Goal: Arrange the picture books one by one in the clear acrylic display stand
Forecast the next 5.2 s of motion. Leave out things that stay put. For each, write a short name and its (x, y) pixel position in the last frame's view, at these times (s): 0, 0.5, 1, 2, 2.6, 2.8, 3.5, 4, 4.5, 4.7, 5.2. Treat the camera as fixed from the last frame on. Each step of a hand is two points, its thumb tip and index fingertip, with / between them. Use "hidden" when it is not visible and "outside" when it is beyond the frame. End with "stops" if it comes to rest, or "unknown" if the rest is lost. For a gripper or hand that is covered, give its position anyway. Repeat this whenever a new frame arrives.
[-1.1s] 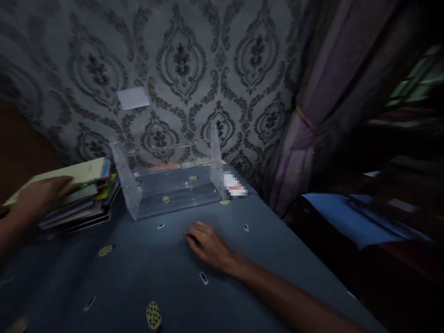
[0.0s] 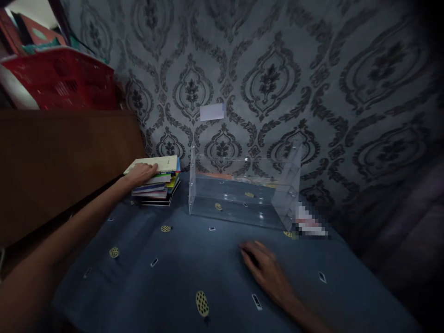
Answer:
cream and green picture book: (153, 166) (149, 164) (141, 206) (216, 273) (212, 272) (214, 275) (214, 274) (214, 273) (203, 280) stops
left hand: (156, 172)/(155, 168) (146, 171)/(150, 170) (132, 221)/(146, 207) (190, 279)/(216, 276) (203, 235)/(209, 225) (203, 235)/(209, 227) (208, 237)/(217, 231) (230, 246)/(234, 238) (239, 269)/(238, 253) (234, 264)/(234, 258) (232, 253)/(229, 261)
right hand: (242, 250)/(236, 250) (243, 251)/(237, 251) (241, 250)/(235, 250) (242, 250)/(235, 249) (209, 251)/(204, 245) (222, 247)/(217, 235) (241, 244)/(235, 232) (245, 246)/(235, 227) (247, 244)/(239, 233) (248, 246)/(238, 234) (252, 243)/(241, 229)

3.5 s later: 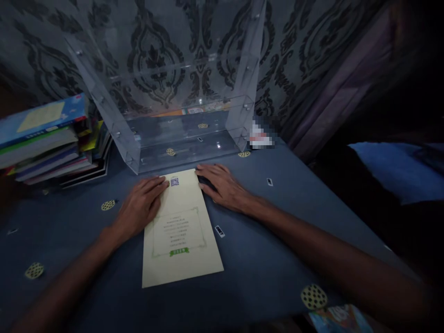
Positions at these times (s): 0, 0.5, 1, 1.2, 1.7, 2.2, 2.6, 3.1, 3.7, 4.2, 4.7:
cream and green picture book: (179, 225) (179, 225) (168, 240) (162, 243) (162, 245) (161, 243) (161, 240) (155, 217) (154, 216) (153, 219) (148, 229)
left hand: (162, 194)/(172, 182) (189, 193)/(192, 182) (202, 210)/(199, 195) (196, 209)/(195, 203) (191, 201)/(189, 209) (198, 217)/(193, 203) (157, 297)/(175, 246) (168, 262)/(178, 230) (166, 260)/(175, 237) (163, 259)/(175, 240) (162, 263)/(175, 241)
right hand: (201, 185)/(193, 174) (205, 185)/(192, 169) (206, 182)/(196, 175) (208, 184)/(195, 176) (211, 179)/(198, 169) (202, 192)/(190, 187) (194, 190)/(183, 188) (181, 185)/(170, 178) (185, 219)/(174, 219) (181, 225)/(171, 225) (184, 259)/(173, 261)

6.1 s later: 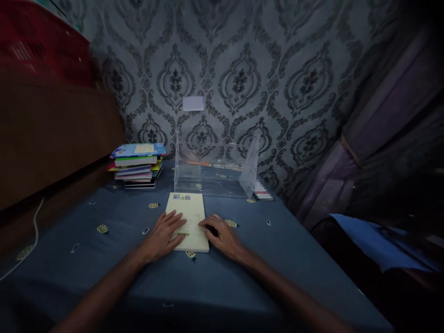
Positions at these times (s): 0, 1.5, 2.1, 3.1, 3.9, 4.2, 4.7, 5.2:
cream and green picture book: (186, 220) (179, 223) (184, 220) (178, 229) (183, 219) stops
left hand: (183, 236)/(186, 221) (198, 242)/(195, 221) (207, 227)/(207, 224) (166, 222)/(169, 212) (182, 241)/(179, 224) (187, 247)/(189, 235) (177, 218)/(177, 207) (184, 205)/(189, 198)
right hand: (204, 228)/(198, 227) (216, 214)/(209, 214) (221, 213)/(214, 211) (212, 218)/(204, 217) (197, 206)/(191, 200) (200, 220)/(192, 214) (200, 233)/(193, 222) (201, 231)/(194, 221)

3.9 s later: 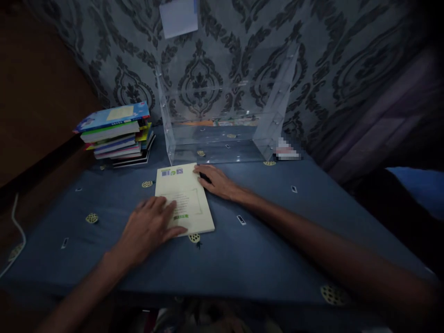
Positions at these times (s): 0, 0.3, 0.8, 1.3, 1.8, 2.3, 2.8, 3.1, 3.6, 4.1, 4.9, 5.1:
cream and green picture book: (182, 198) (181, 199) (180, 201) (181, 202) (185, 204) (222, 210) (222, 209) (222, 210) (222, 213) (221, 212) (221, 208) (221, 207)
left hand: (182, 226)/(177, 206) (187, 234)/(190, 219) (174, 198)/(174, 184) (182, 180)/(187, 171) (175, 178)/(178, 172) (217, 182)/(218, 176) (217, 180)/(223, 175) (217, 181)/(223, 175) (223, 180)/(232, 170) (222, 181)/(231, 174) (234, 203)/(247, 197) (238, 213)/(253, 207)
right hand: (199, 179)/(191, 173) (202, 198)/(192, 192) (203, 215)/(194, 202) (204, 212)/(195, 201) (204, 192)/(196, 184) (228, 181)/(218, 176) (226, 182)/(218, 174) (231, 180)/(223, 169) (232, 179)/(226, 166) (239, 185)/(228, 175) (255, 211)/(239, 200) (262, 224)/(244, 211)

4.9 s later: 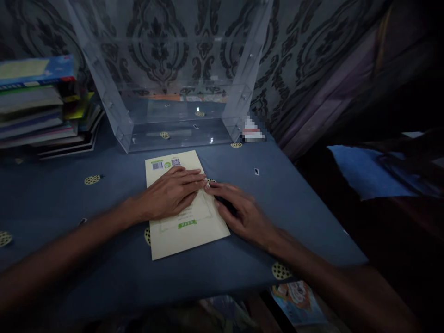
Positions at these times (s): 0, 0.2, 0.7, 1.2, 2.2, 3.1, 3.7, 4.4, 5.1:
cream and green picture book: (182, 202) (182, 201) (182, 200) (181, 230) (167, 259) (162, 186) (189, 203) stops
left hand: (197, 194)/(211, 185) (200, 205)/(216, 197) (203, 245)/(219, 224) (195, 313)/(220, 273) outside/(194, 320) unknown
right hand: (217, 202)/(202, 190) (223, 214)/(206, 203) (234, 251)/(214, 237) (237, 309)/(218, 303) (217, 332)/(199, 292) (205, 218)/(202, 223) (221, 208)/(222, 220) (209, 181)/(205, 187) (208, 171)/(201, 157)

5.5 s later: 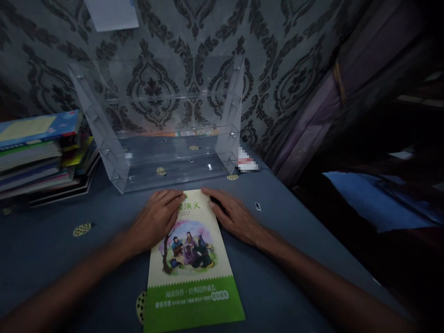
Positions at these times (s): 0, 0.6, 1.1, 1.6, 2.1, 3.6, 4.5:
left hand: (180, 207)/(189, 197) (195, 204)/(208, 198) (199, 219)/(215, 216) (207, 259)/(227, 253) (208, 295)/(234, 293) (160, 212)/(171, 207) (160, 213)/(171, 206)
right hand: (210, 204)/(199, 190) (212, 200)/(200, 188) (212, 202)/(200, 191) (212, 204)/(199, 192) (205, 221)/(197, 198) (232, 331)/(211, 295) (213, 294)/(200, 266)

